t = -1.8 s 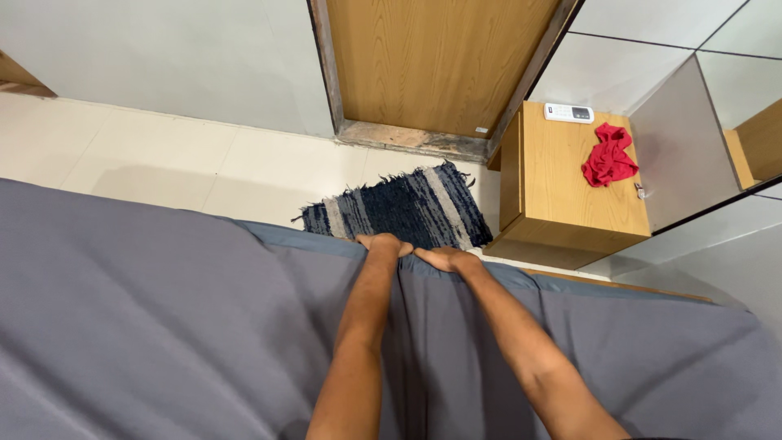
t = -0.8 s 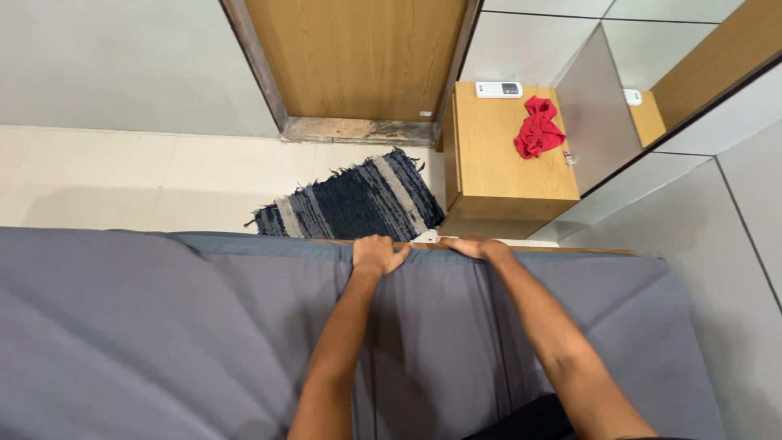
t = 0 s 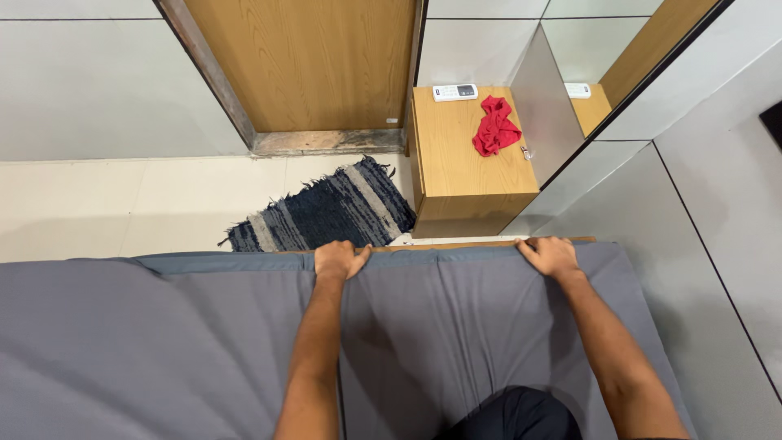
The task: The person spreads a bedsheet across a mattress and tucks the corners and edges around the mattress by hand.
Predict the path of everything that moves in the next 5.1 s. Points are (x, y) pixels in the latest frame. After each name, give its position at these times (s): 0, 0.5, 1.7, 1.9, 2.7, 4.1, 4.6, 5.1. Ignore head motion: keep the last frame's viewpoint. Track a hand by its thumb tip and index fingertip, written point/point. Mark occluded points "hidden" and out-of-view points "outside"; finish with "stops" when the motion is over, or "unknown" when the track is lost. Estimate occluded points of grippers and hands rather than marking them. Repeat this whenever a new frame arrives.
grey bedsheet with blue border: (367, 342) (355, 348) outside stops
left hand: (370, 245)/(349, 254) (353, 247)/(341, 257) outside outside outside outside outside outside
right hand: (519, 243)/(526, 246) (559, 232)/(566, 245) (293, 334)/(291, 304) (252, 380)/(239, 345) (248, 385)/(243, 335) outside outside outside

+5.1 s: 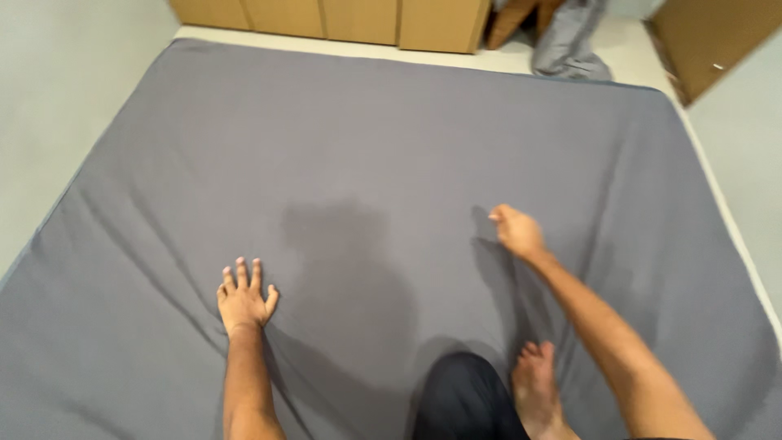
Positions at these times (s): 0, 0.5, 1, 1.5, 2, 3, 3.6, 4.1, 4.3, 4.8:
grey bedsheet with blue border: (391, 244) (391, 244) (391, 244) (391, 244) (391, 244) (517, 250) (510, 241) (512, 237) (528, 239) (516, 236)
left hand: (275, 287)/(261, 257) (354, 252)/(320, 235) (354, 269)/(324, 245) (356, 266)/(327, 242) (370, 267)/(342, 244) (600, 326)/(598, 288) (675, 329)/(670, 284) (674, 325)/(672, 284) (671, 322)/(671, 284) (669, 318)/(672, 282)
right hand: (497, 218)/(498, 215) (671, 271)/(711, 255) (385, 220)/(391, 199) (388, 208)/(388, 207) (646, 313)/(652, 292) (709, 357)/(745, 352) (704, 338)/(685, 354) (687, 342)/(688, 334) (715, 350)/(715, 341) (688, 340)/(683, 339)

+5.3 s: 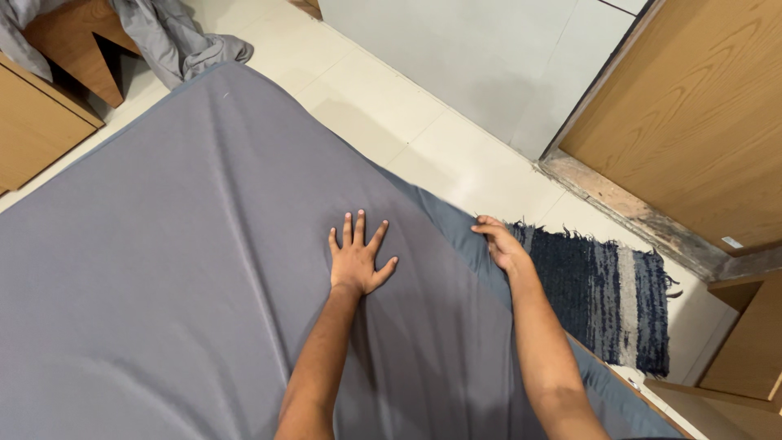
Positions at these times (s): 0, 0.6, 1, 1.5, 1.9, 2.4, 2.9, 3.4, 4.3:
grey bedsheet with blue border: (244, 281) (241, 278) (239, 277) (244, 266) (256, 265) (259, 258) (253, 244) (251, 243) (220, 264)
left hand: (395, 259)/(384, 220) (394, 259)/(384, 222) (394, 259)/(384, 221) (452, 237)/(435, 218) (459, 229)/(438, 232) (455, 230)/(440, 216) (404, 173)/(389, 165) (396, 173)/(386, 173) (277, 204)/(259, 178)
right hand: (470, 227)/(473, 219) (457, 245)/(451, 239) (454, 242)/(452, 254) (465, 243)/(463, 252) (462, 226)/(464, 232) (468, 237)/(474, 235) (419, 173)/(423, 190) (404, 173)/(405, 182) (387, 171)/(399, 171)

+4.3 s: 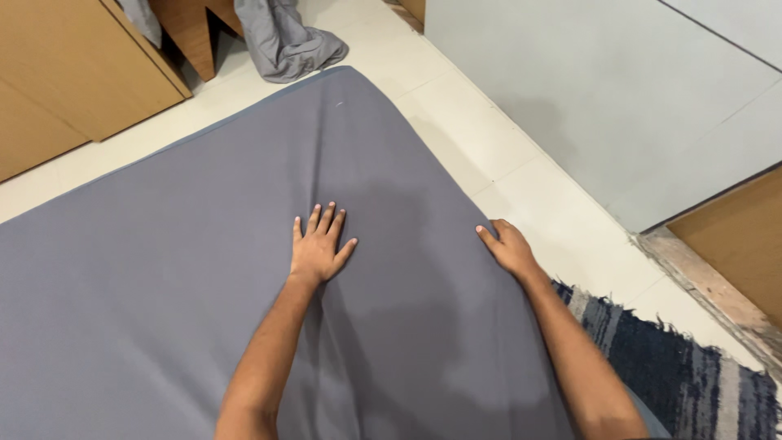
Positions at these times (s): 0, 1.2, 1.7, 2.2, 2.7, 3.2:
grey bedsheet with blue border: (281, 281) (252, 292) (210, 340) stops
left hand: (357, 240)/(343, 209) (370, 230)/(365, 199) (353, 256)/(342, 228) (161, 407)/(142, 375) (207, 417)/(159, 407) (216, 432)/(170, 412)
right hand: (477, 227)/(486, 226) (446, 201)/(461, 201) (417, 281)/(428, 246) (413, 293)/(435, 262) (413, 339)/(430, 311) (434, 344)/(452, 332)

